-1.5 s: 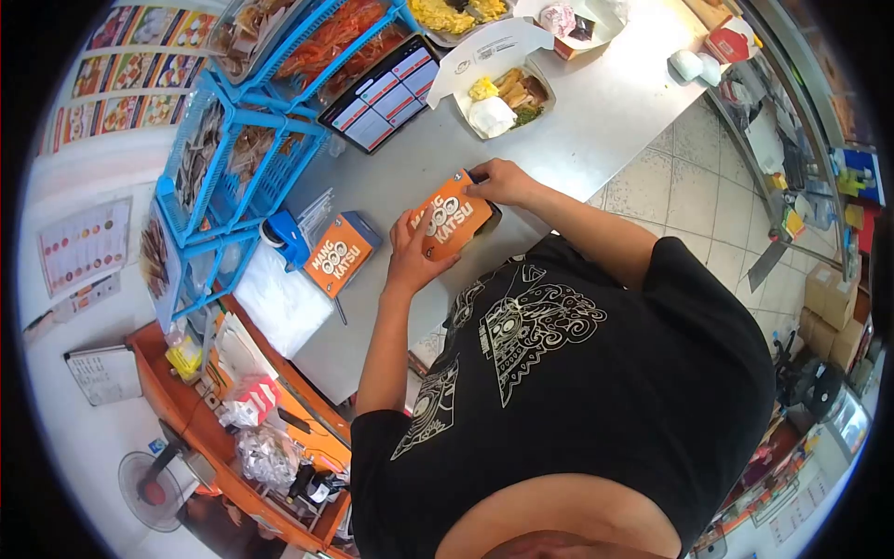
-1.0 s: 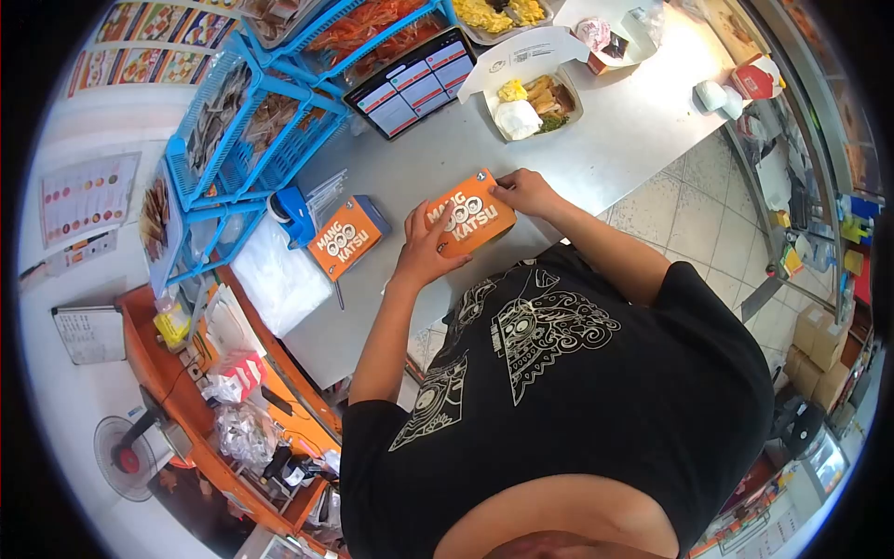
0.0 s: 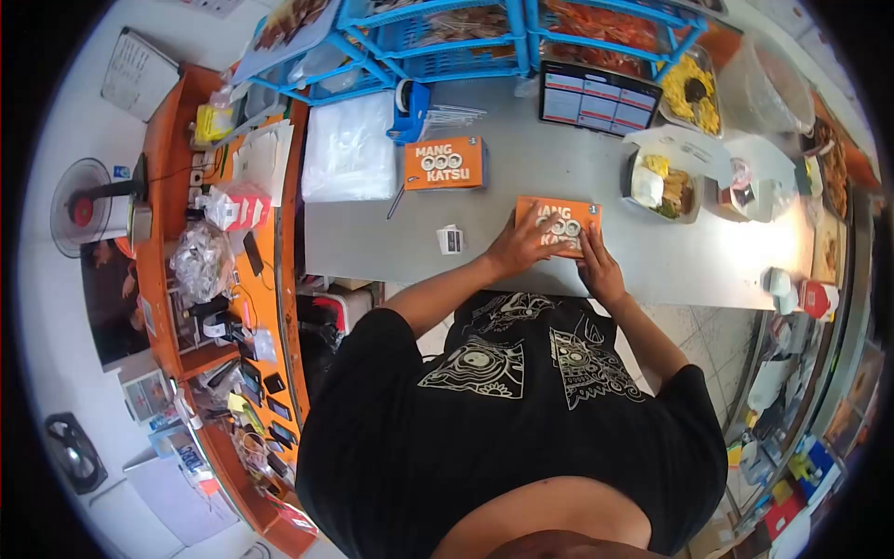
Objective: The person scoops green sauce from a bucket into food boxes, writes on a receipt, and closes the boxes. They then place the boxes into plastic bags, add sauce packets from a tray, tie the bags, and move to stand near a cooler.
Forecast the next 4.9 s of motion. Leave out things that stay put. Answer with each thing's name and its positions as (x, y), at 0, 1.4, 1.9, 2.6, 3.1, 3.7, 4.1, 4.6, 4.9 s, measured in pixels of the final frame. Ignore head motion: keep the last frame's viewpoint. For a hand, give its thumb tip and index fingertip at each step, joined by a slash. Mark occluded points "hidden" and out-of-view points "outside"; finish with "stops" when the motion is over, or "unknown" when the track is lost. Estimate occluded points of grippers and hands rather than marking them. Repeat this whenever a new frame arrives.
orange Mang Katsu food box: (557, 228) (523, 213) (532, 215) (531, 234) (497, 134) (488, 134) stops
orange Mang Katsu food box: (665, 184) (665, 184) (665, 184) (662, 183) (600, 220) (590, 225) (592, 230) (591, 232) (597, 236)
left hand: (548, 256)/(569, 244) (513, 252)/(531, 229) (510, 238)/(518, 223) (525, 260)/(536, 229) (511, 162)/(523, 128) (567, 221)/(557, 195) (557, 199)/(556, 205) (562, 233)/(563, 198) (564, 258)/(606, 226)
right hand: (578, 263)/(580, 232) (402, 152)/(401, 158) (523, 243)/(558, 230) (704, 193)/(695, 196) (663, 240)/(666, 235) (609, 244)/(639, 226) (642, 227)/(636, 237) (629, 244)/(634, 230) (609, 273)/(621, 238)

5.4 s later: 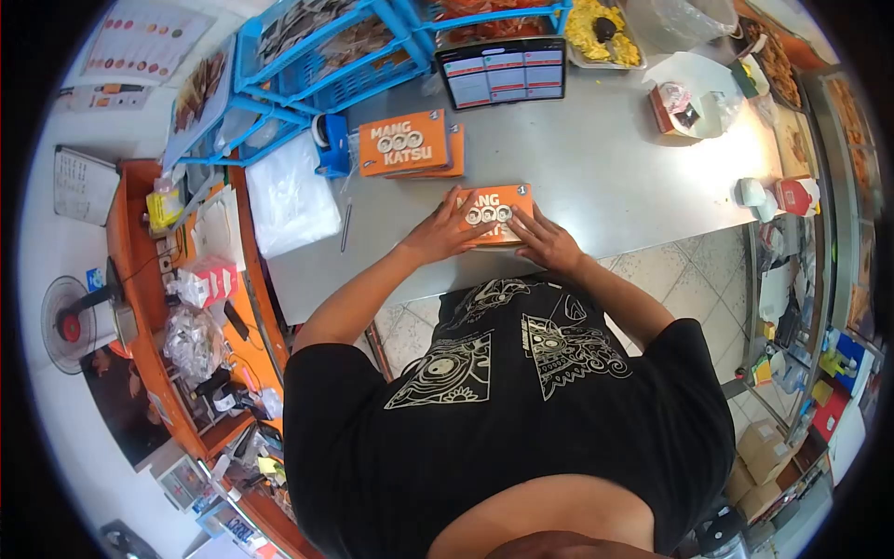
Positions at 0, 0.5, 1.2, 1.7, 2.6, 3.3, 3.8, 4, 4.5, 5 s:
orange Mang Katsu food box: (493, 215) (431, 211) (442, 209) (435, 206) stops
white printed receipt: (405, 249) (405, 249) hidden hidden hidden (426, 259) (344, 223) (344, 223) (351, 222) (327, 251)
left hand: (468, 246)/(495, 221) (411, 248)/(429, 223) (430, 235)/(435, 212) (431, 238)/(436, 217) (430, 236)/(432, 218) (355, 226)/(349, 204) (293, 207)/(286, 205) (284, 203)/(282, 203) (296, 212)/(295, 207) (326, 247)/(333, 238)
right hand: (522, 249)/(512, 220) (460, 239)/(446, 215) (353, 191)/(359, 183) (326, 177)/(327, 187) (392, 213)/(401, 204) (440, 268)/(454, 243) (353, 220)/(340, 201) (341, 219)/(333, 205) (361, 227)/(361, 209) (330, 245)/(335, 235)

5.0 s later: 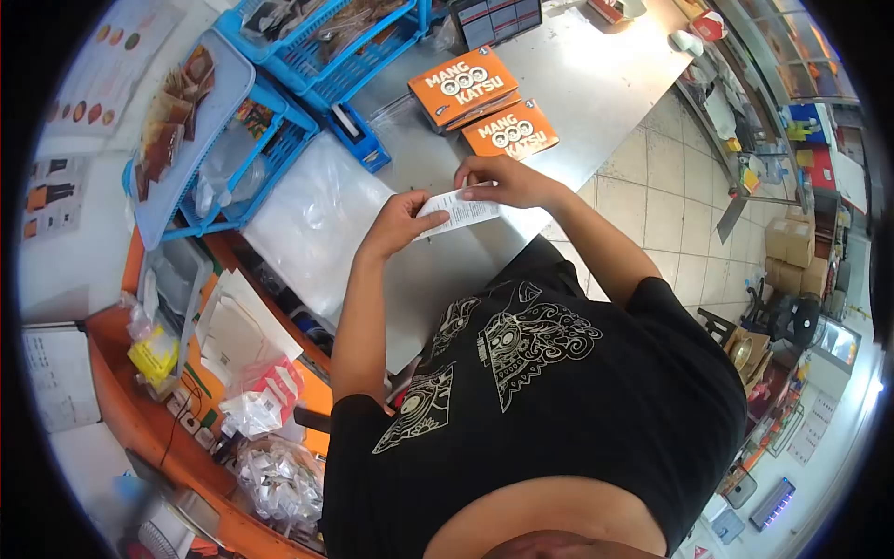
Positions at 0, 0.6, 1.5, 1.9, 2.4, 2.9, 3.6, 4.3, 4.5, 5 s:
orange Mang Katsu food box: (510, 134) (510, 134) (502, 200) (482, 229) (482, 226) (489, 222) (485, 229) (498, 210) (497, 206) (470, 196)
white printed receipt: (460, 211) (510, 147) (484, 186) (472, 205) (478, 200) (481, 203) (487, 229) (496, 214) (492, 208) (470, 190)
left hand: (446, 215)/(442, 207) (473, 155)/(457, 162) (509, 199)/(490, 174) (506, 226)/(477, 206) (497, 225)/(484, 203) (487, 237)/(467, 215) (478, 260)/(451, 254) (504, 241)/(477, 239) (511, 239)/(472, 226) (344, 236)/(326, 227)
right hand: (468, 196)/(463, 187) (541, 137)/(536, 116) (354, 144)/(359, 150) (377, 165)/(380, 173) (482, 180)/(440, 171) (412, 163)/(400, 152) (385, 168)/(388, 172) (530, 247)/(544, 207) (519, 241)/(528, 206) (500, 246)/(508, 209)

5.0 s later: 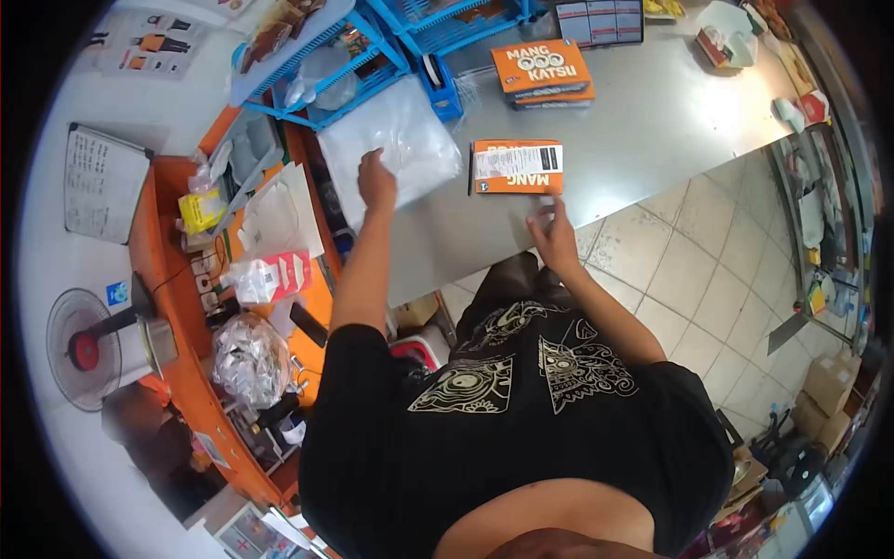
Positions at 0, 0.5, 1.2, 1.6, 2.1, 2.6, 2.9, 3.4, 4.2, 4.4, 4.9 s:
clear plastic bag: (391, 147) (395, 141) (360, 142) (378, 208) (413, 187) (400, 189) (385, 198) (422, 203) (506, 152) (414, 209) (436, 206)
left hand: (398, 166)/(386, 152) (390, 164)/(387, 159) (320, 137)/(320, 137) (412, 232)/(405, 216) (379, 204)/(384, 190) (366, 223)/(369, 223) (356, 222)/(363, 216) (410, 239)/(410, 236) (423, 210)/(423, 203) (356, 216)/(349, 203) (422, 253)/(411, 243)
right hand: (529, 223)/(549, 192) (528, 189)/(514, 123) (407, 137)/(406, 130) (380, 177)/(375, 178) (438, 135)/(436, 137) (383, 237)/(385, 232) (401, 218)/(402, 209) (448, 189)/(448, 189) (546, 114)/(544, 104) (484, 185)/(475, 160) (334, 89)/(322, 74)

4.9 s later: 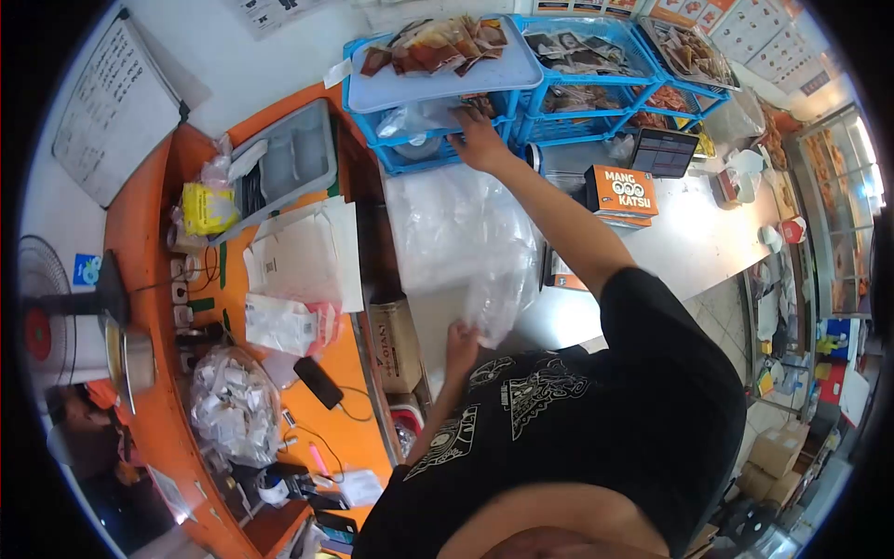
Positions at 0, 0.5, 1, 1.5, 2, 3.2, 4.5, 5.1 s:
clear plastic bag: (499, 291) (508, 288) (508, 288) (508, 288) (508, 288) (508, 288) (488, 313) (488, 308)
clear plastic bag: (416, 122) (455, 121) (458, 124) (515, 140) (465, 131) (529, 143) (512, 268) (497, 310)
left hand: (475, 333)/(459, 320) (445, 159)/(431, 133) (445, 125)/(434, 106) (446, 122)/(450, 113) (447, 124)/(447, 115) (459, 133)/(439, 109) (478, 322)/(470, 306) (447, 308)/(452, 292)
right hand: (451, 144)/(444, 122) (466, 124)/(470, 121) (488, 111)/(493, 114) (549, 125)/(562, 145) (464, 125)/(463, 112) (563, 136)/(555, 123) (488, 255)/(492, 238) (514, 323)/(507, 309)

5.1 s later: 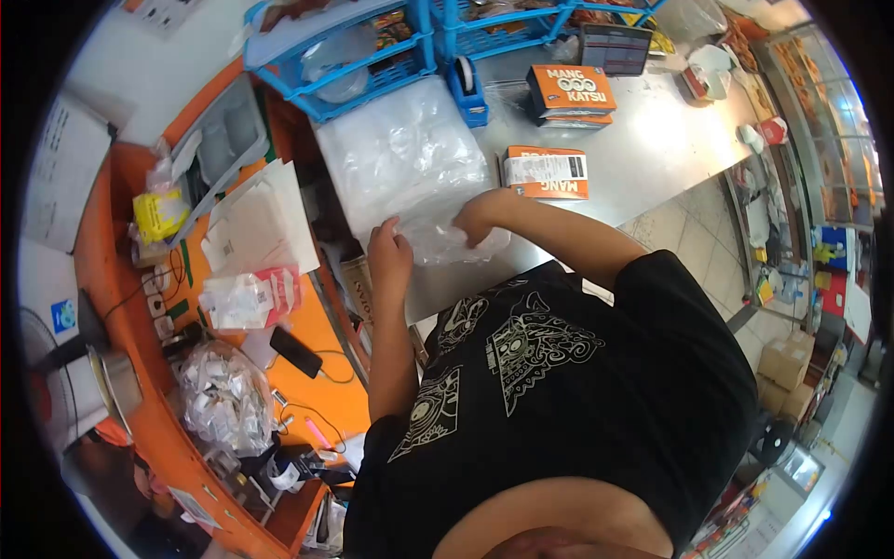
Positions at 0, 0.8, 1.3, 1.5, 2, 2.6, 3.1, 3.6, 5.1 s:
orange Mang Katsu food box: (571, 88) (564, 87) (464, 134) (427, 232) (449, 234) (458, 239) (438, 241) (434, 263) (478, 247)
orange Mang Katsu food box: (573, 117) (573, 117) (573, 117) (573, 117) (573, 117) (573, 117) (573, 117) (573, 117) (444, 153)
clear plastic bag: (444, 235) (459, 221) (461, 233) (450, 270) (453, 232) (457, 233) (430, 239) (417, 247) (491, 262)
clear plastic bag: (454, 235) (463, 220) (465, 232) (454, 269) (456, 231) (461, 232) (436, 236) (425, 241) (495, 258)
left hand: (398, 243)/(401, 225) (413, 256)/(419, 221) (417, 260)/(411, 225) (415, 267)/(408, 231) (424, 263)/(409, 228) (422, 260)/(412, 240) (387, 274)/(387, 241) (385, 268)/(374, 232) (454, 281)/(430, 243)
right hand: (473, 245)/(465, 232) (581, 119)/(559, 62) (504, 170)/(455, 94) (467, 255)/(412, 200) (472, 256)/(428, 213) (498, 212)/(502, 195) (499, 184)/(484, 152) (463, 272)/(416, 239) (522, 204)/(419, 94)

